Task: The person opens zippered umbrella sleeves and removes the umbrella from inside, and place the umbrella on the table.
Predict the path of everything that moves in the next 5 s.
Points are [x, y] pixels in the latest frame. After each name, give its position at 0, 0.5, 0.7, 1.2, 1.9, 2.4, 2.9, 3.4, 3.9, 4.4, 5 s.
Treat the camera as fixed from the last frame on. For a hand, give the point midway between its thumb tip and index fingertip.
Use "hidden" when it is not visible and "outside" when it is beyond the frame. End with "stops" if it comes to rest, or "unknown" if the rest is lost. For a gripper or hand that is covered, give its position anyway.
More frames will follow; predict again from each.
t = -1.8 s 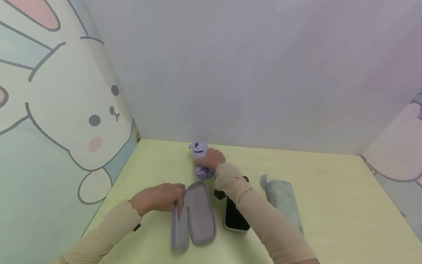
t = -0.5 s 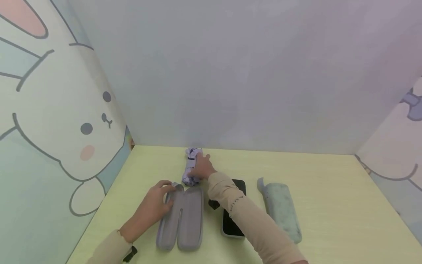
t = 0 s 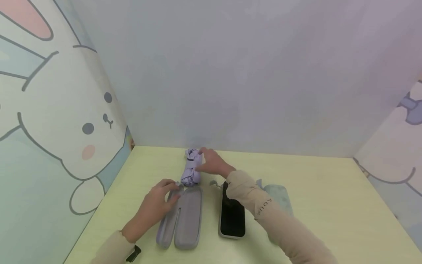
left hand: [178, 196] [209, 197] [223, 203] [241, 219] [241, 216] [240, 213] [240, 213] [240, 212] [241, 213] [241, 213] [241, 217]
right hand: [196, 162] [211, 172] [217, 180] [218, 188] [223, 180] [222, 182] [219, 181] [220, 180] [225, 177] [230, 179] [231, 183]

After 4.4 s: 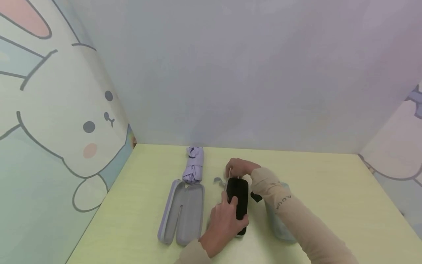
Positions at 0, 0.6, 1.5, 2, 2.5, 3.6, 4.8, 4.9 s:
left hand: [242, 211] [242, 215] [239, 218] [236, 219] [234, 217] [230, 213] stops
right hand: [231, 176] [233, 181] [249, 185] [252, 189] [259, 191] [248, 186] [252, 187] [253, 188]

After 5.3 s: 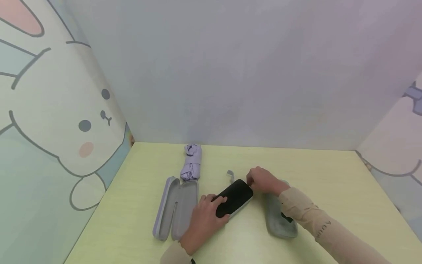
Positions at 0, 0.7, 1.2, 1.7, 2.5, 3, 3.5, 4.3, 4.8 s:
black zippered umbrella case: [229, 202] [230, 201] [230, 201] [231, 202] [233, 206] stops
left hand: [228, 209] [228, 210] [228, 210] [231, 211] [238, 213] stops
right hand: [253, 187] [257, 191] [262, 194] [262, 194] [259, 199] [254, 213] [252, 218] stops

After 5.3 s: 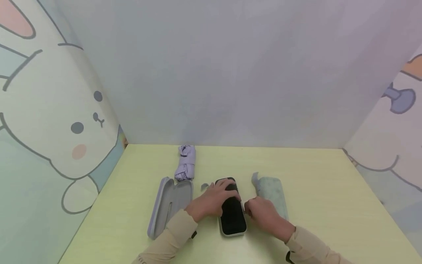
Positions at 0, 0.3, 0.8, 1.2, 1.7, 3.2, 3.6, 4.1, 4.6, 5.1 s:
right hand: [250, 216] [252, 219] [256, 223] [258, 228] [262, 233] [257, 246] [254, 245] [257, 242] stops

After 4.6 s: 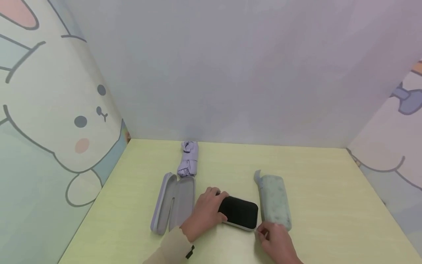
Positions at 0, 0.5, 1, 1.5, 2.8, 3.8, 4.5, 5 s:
right hand: [260, 239] [258, 240] [256, 239] [252, 238] [238, 238] [227, 242] [240, 228] [247, 214]

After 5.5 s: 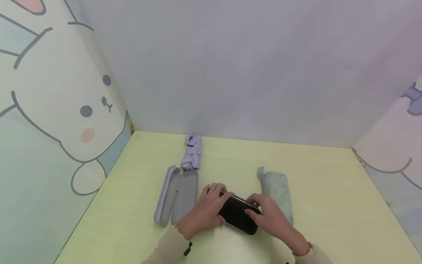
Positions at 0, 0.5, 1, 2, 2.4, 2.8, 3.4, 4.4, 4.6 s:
black zippered umbrella case: [235, 211] [235, 211] [232, 216] [224, 214] [223, 212] [221, 211] [222, 209] stops
folded black umbrella: hidden hidden [237, 204] [232, 209] [234, 210] [239, 209] [242, 173] [234, 153] [234, 153]
left hand: [231, 211] [230, 211] [219, 215] [209, 192] [212, 192] [207, 190] [209, 189] stops
right hand: [247, 211] [247, 207] [244, 208] [232, 208] [233, 207] [238, 202] [242, 166] [233, 147] [233, 148]

